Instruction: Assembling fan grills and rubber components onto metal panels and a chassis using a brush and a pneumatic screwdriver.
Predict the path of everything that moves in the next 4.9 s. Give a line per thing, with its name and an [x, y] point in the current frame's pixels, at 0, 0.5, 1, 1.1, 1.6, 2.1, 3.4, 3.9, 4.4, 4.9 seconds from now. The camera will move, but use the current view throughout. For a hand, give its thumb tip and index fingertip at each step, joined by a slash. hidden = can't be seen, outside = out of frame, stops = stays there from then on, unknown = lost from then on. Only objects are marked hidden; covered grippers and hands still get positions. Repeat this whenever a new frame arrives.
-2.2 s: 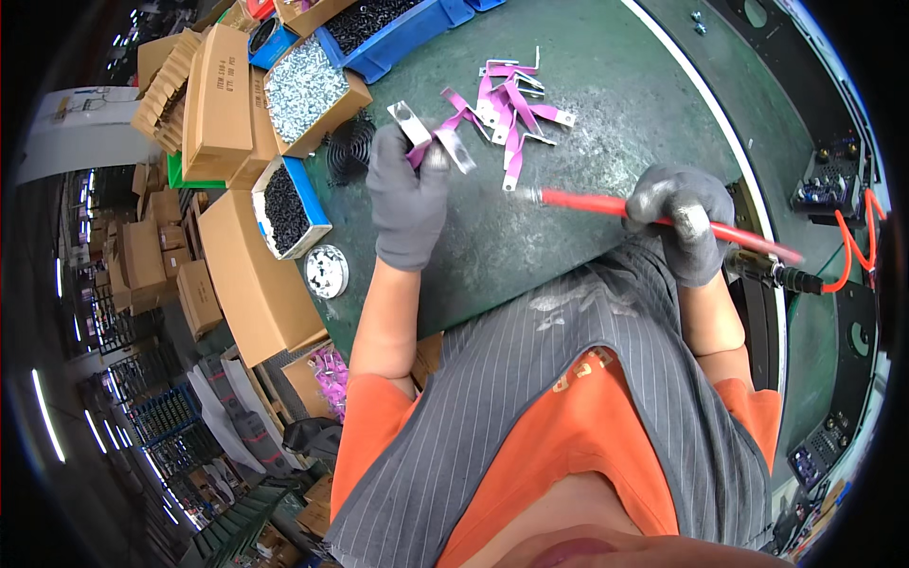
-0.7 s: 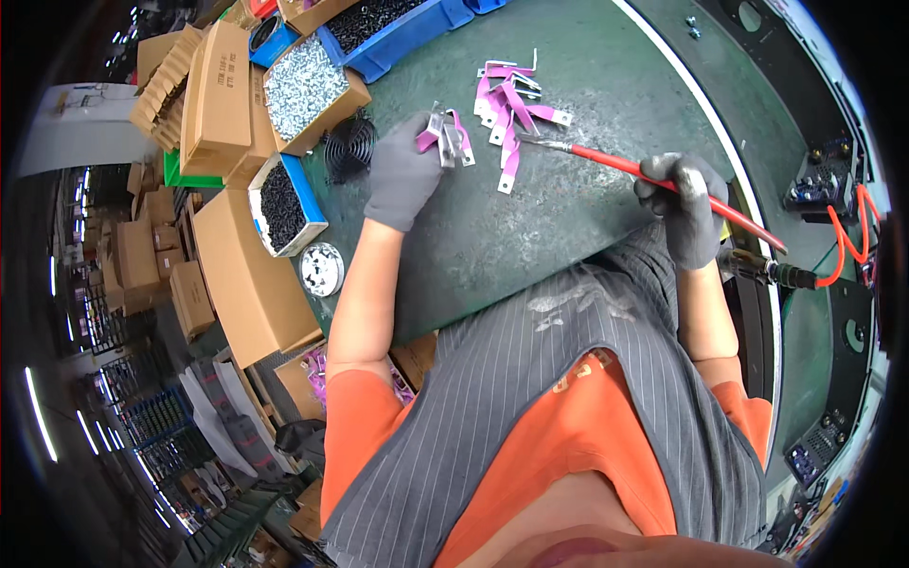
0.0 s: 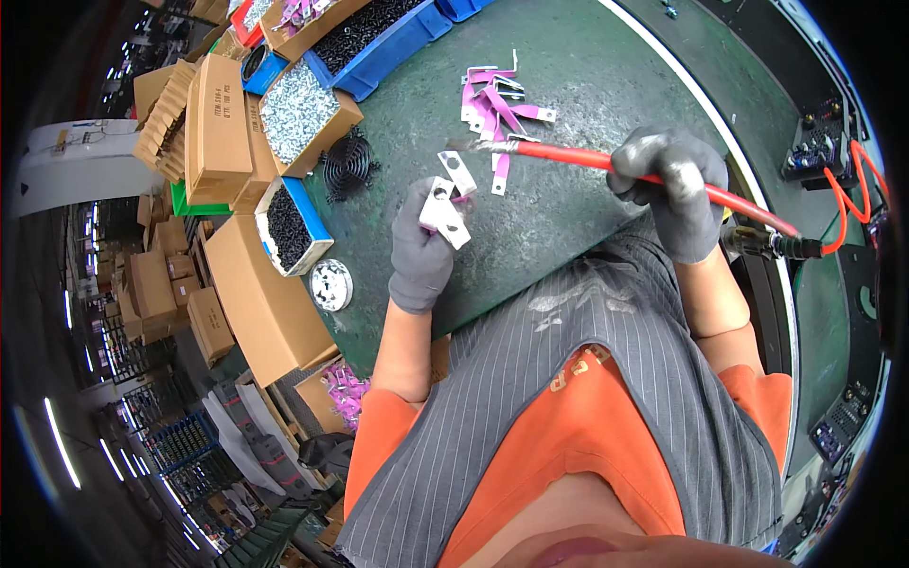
red-handled brush: [628, 165] [626, 196] [650, 161] [668, 160] [661, 151] [656, 150] [650, 151] [638, 152] [657, 144] [656, 142]
bunch of pink metal brackets: [447, 203] [448, 211] [462, 177] [466, 163] [496, 158] [435, 158] [437, 171] [430, 175] [435, 157] [443, 163]
left hand: [454, 211]/[450, 181] [448, 219]/[445, 188] [478, 180]/[466, 154] [488, 168]/[470, 147] [494, 164]/[489, 141] [465, 166]/[460, 154] [468, 180]/[458, 171] [461, 184]/[452, 173] [462, 167]/[452, 157] [470, 172]/[461, 155]
right hand: [676, 163]/[628, 165] [650, 191]/[616, 199] [675, 146]/[644, 162] [688, 147]/[655, 163] [682, 137]/[652, 143] [687, 130]/[655, 144] [677, 124]/[652, 146] [664, 123]/[636, 144] [688, 119]/[658, 138] [701, 117]/[677, 137]

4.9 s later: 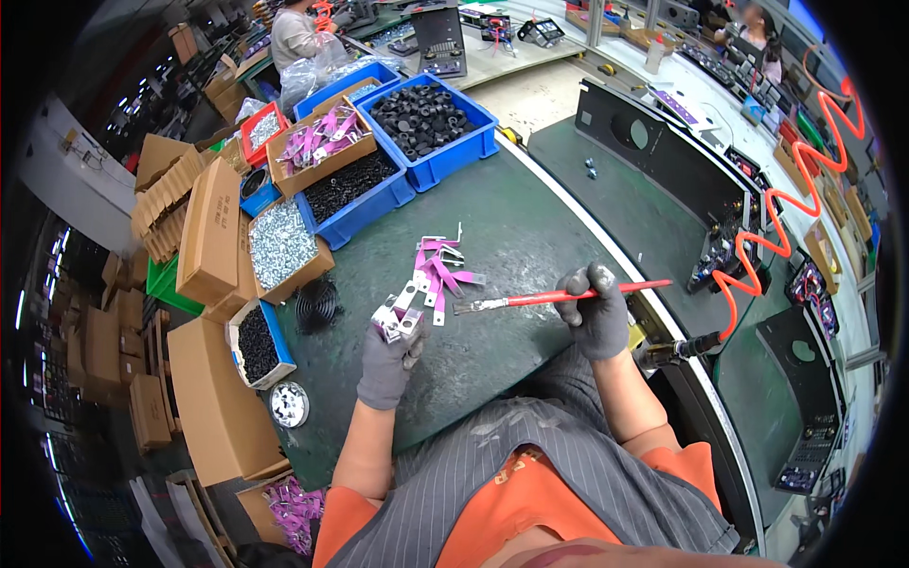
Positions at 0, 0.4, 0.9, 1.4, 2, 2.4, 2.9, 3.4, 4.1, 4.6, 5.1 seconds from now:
red-handled brush: [564, 295] [548, 319] [550, 290] [548, 313] [552, 335] [562, 341] [578, 291] [568, 297] [580, 283] [562, 282] [560, 322]
bunch of pink metal brackets: [398, 315] [404, 313] [399, 307] [406, 320] [405, 316] [409, 316] [424, 269] [435, 265] [400, 262] [397, 315] [404, 356]
left hand: [418, 325]/[412, 310] [423, 326]/[418, 304] [416, 320]/[412, 293] [423, 329]/[412, 301] [422, 325]/[416, 307] [419, 325]/[419, 309] [444, 273]/[432, 262] [449, 274]/[431, 267] [420, 262]/[417, 249] [418, 330]/[415, 311] [438, 365]/[431, 345]
right hand: [601, 268]/[580, 288] [573, 289]/[551, 313] [607, 250]/[581, 279] [590, 272]/[572, 306] [579, 338]/[565, 338] [576, 356]/[564, 350] [597, 270]/[581, 285] [582, 279]/[563, 293] [608, 270]/[579, 273] [596, 282]/[575, 266] [593, 311]/[578, 309]

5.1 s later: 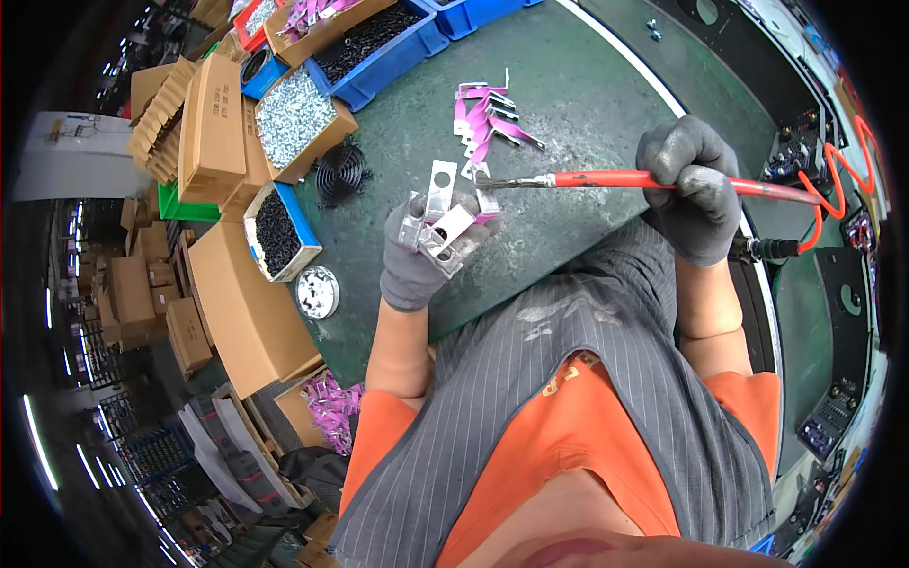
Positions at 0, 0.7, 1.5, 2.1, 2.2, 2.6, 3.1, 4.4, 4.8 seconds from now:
red-handled brush: [650, 179] [667, 145] [645, 148] [646, 186] [656, 186] [665, 190] [648, 189] [629, 147] [626, 145]
bunch of pink metal brackets: [446, 219] [436, 180] [470, 150] [432, 188] [434, 189] [430, 191] [429, 185] [295, 19] [303, 20]
left hand: [489, 229]/[479, 204] [480, 201]/[453, 168] [479, 154]/[468, 138] [454, 198]/[438, 171] [470, 206]/[448, 174] [447, 206]/[432, 168] [471, 203]/[450, 173] [305, 18]/[274, 31] [316, 24]/[270, 43]
right hand: [695, 171]/[671, 167] [717, 153]/[691, 144] [669, 143]/[644, 135] [692, 182]/[662, 183] [698, 187]/[671, 187] [710, 202]/[682, 203] [688, 203]/[665, 204] [641, 142]/[624, 143] [639, 140]/[621, 140]

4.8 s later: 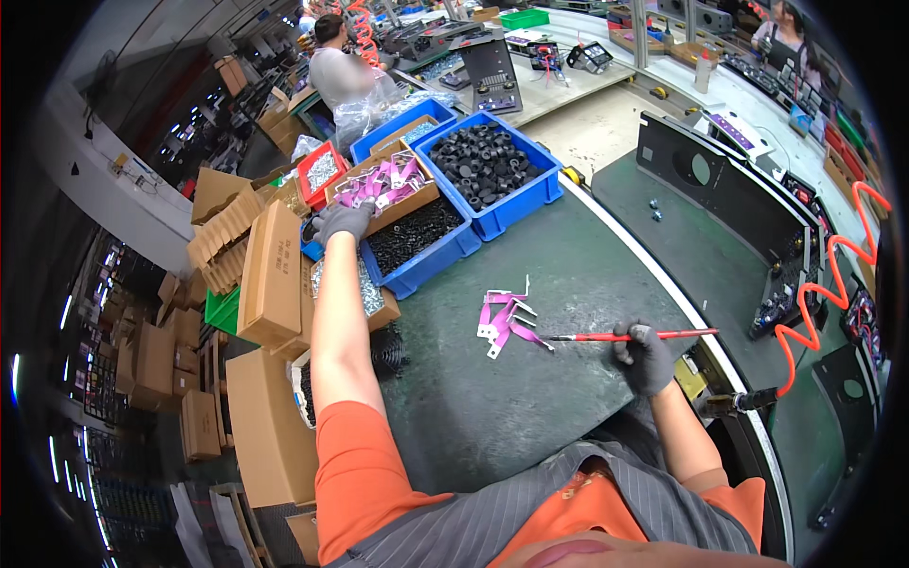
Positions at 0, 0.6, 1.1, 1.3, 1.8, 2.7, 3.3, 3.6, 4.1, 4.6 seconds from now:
red-handled brush: [628, 337] [634, 332] [638, 319] [639, 323] [630, 327] [448, 233] [326, 229] [347, 202] [392, 230] [572, 378]
bunch of pink metal brackets: [506, 318] [537, 330] [496, 356] [494, 362] [473, 360] [392, 378] [378, 405] [388, 395] [388, 395] [427, 382]
left hand: [374, 201]/[334, 205] [551, 320]/[541, 284] [498, 356]/[498, 335] [499, 362]/[484, 357] [471, 379]/[465, 372] [399, 382]/[403, 365] [388, 408]/[395, 401] [394, 401]/[402, 392] [394, 397]/[399, 391] [433, 391]/[437, 373]
right hand: [639, 331]/[624, 332] [651, 323]/[634, 325] [657, 310]/[640, 310] [659, 313]/[641, 312] [658, 324]/[634, 317] [458, 218]/[437, 222] [309, 216]/[325, 219] [334, 191]/[335, 204] [399, 208]/[387, 224] [649, 336]/[628, 364]

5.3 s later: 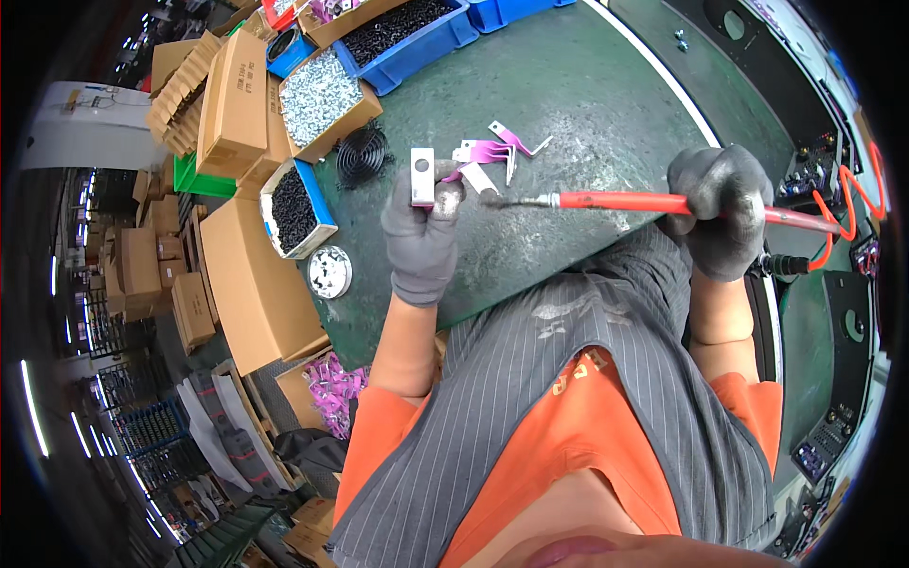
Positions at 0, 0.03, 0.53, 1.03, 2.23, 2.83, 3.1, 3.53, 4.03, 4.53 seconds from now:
red-handled brush: [660, 203] [661, 204] [640, 223] [656, 192] [658, 154] [574, 152] [604, 140] [661, 216] [687, 235] [645, 246]
bunch of pink metal brackets: [446, 179] [448, 179] [465, 191] [460, 173] [439, 134] [503, 168] [473, 161] [431, 167] [442, 186] [458, 194]
left hand: [451, 189]/[448, 169] [454, 190]/[449, 169] [477, 201]/[462, 180] [476, 184]/[463, 161] [454, 134]/[461, 137] [528, 179]/[537, 178] [492, 169]/[497, 164] [466, 183]/[463, 160] [471, 190]/[459, 160] [480, 201]/[480, 177]
right hand: [759, 198]/[716, 202] [753, 195]/[711, 202] [692, 229]/[677, 240] [723, 196]/[698, 199] [682, 150]/[650, 142] [556, 171]/[551, 148] [600, 160]/[587, 135] [753, 251]/[699, 249] [777, 263]/[724, 267] [742, 294]/[676, 275]

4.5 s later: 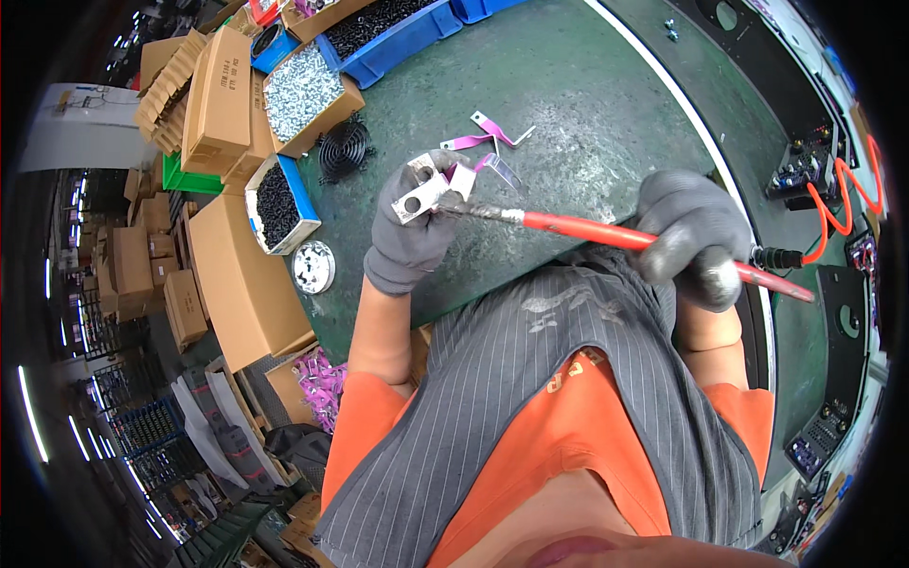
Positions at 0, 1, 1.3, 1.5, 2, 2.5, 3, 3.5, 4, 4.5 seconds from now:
red-handled brush: [626, 239] [654, 170] [646, 216] [667, 214] [662, 217] [659, 164] [633, 152] [671, 161] [626, 229] [642, 249]
bunch of pink metal brackets: [438, 186] [469, 149] [443, 170] [443, 177] [447, 175] [489, 136] [471, 183] [464, 199] stops
left hand: [459, 193]/[460, 168] [469, 143]/[463, 122] [475, 175]/[468, 151] [472, 177]/[467, 155] [475, 174]/[469, 150] [486, 141]/[486, 121] [508, 186]/[500, 164] [503, 203]/[492, 185] [500, 198]/[493, 176] [494, 199]/[487, 181]
right hand: [729, 290]/[660, 269] [693, 163]/[655, 167] [705, 231]/[670, 241] [716, 223]/[684, 241] [712, 224]/[684, 236] [696, 169]/[662, 153] [684, 151]/[658, 142] [721, 171]/[698, 155] [633, 266]/[636, 250] [645, 282]/[651, 267]

